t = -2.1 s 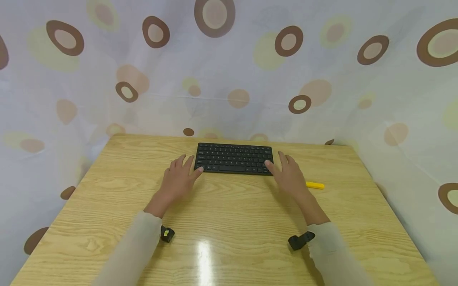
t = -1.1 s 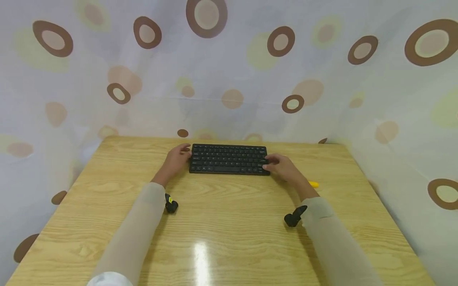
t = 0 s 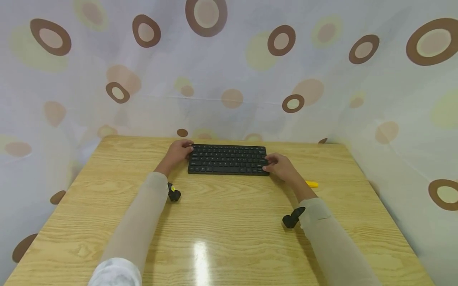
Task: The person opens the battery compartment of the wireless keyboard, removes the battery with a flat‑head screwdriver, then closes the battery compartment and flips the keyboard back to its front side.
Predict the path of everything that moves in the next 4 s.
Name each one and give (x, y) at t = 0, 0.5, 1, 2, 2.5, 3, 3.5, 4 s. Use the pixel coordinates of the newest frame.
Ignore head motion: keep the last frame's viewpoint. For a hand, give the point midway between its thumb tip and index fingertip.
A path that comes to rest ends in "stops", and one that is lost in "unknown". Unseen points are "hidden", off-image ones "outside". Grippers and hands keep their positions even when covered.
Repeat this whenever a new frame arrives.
black wireless keyboard: (228, 160) (225, 164) (222, 171) (224, 187) (228, 198) (230, 202) (230, 202) (227, 191)
left hand: (199, 145) (195, 149) (191, 156) (190, 171) (193, 180) (194, 183) (194, 183) (192, 166)
right hand: (268, 162) (265, 165) (264, 172) (268, 188) (274, 199) (278, 207) (278, 212) (275, 209)

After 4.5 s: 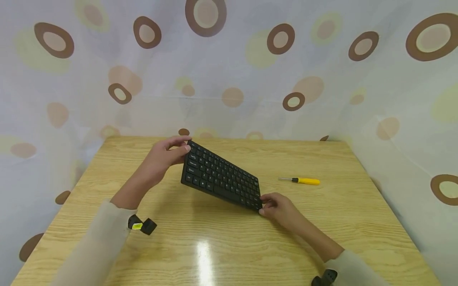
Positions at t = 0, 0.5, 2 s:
black wireless keyboard: (223, 177) (226, 169) (237, 165)
left hand: (198, 143) (213, 127) (246, 117)
right hand: (264, 202) (255, 201) (248, 144)

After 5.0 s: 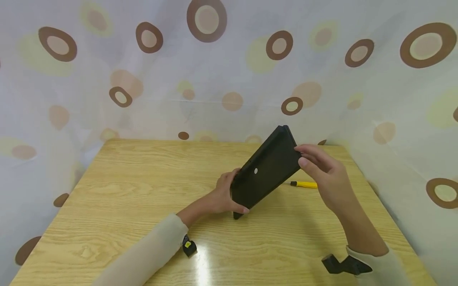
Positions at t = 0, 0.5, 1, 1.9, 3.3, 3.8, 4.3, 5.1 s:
black wireless keyboard: (266, 170) (262, 176) (250, 187) (233, 197) stops
left hand: (249, 186) (242, 187) (229, 189) (217, 191) (266, 180) (268, 182) (265, 181) (264, 182)
right hand: (300, 155) (305, 165) (297, 184) (279, 204) (279, 204) (278, 197) (274, 181) (273, 181)

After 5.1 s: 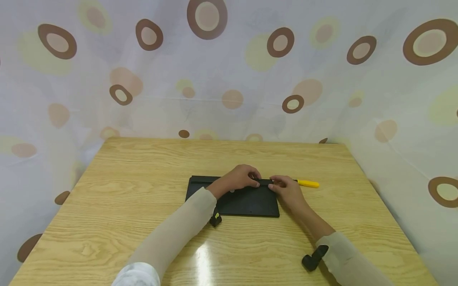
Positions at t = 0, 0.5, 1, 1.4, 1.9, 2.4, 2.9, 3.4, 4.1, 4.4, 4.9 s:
small black battery cover: (260, 183) (261, 183) (261, 183) (260, 183) (259, 183) (246, 171) (216, 167) (205, 169) stops
left hand: (265, 181) (265, 181) (265, 182) (265, 182) (264, 180) (249, 169) (221, 164) (211, 165) (213, 164) (225, 166) (247, 174)

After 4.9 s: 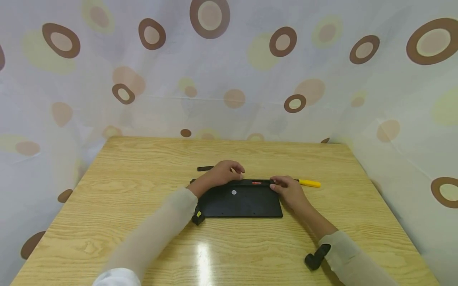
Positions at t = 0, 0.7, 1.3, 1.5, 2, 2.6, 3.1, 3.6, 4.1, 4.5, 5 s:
yellow-handled screwdriver: (302, 182) (302, 182) (302, 182) (302, 182) (302, 182) (301, 182) (301, 184) (300, 182) (300, 176) (300, 174) (286, 168)
left hand: (249, 173) (258, 180) stops
right hand: (274, 180) (274, 180) (292, 173) (302, 171) (314, 175) (313, 180) (313, 183) (316, 179) (315, 169) (314, 162) (300, 155)

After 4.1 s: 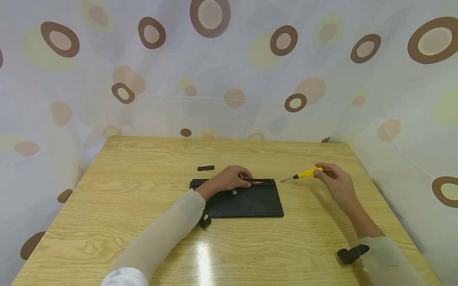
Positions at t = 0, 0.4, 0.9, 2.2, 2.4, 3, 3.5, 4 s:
yellow-handled screwdriver: (301, 176) (302, 173) (288, 168) (267, 170) (272, 169) (286, 179) (286, 178) (290, 177)
right hand: (316, 169) (315, 162) (301, 155) (274, 156) (282, 154) (300, 171) (300, 172) (305, 170)

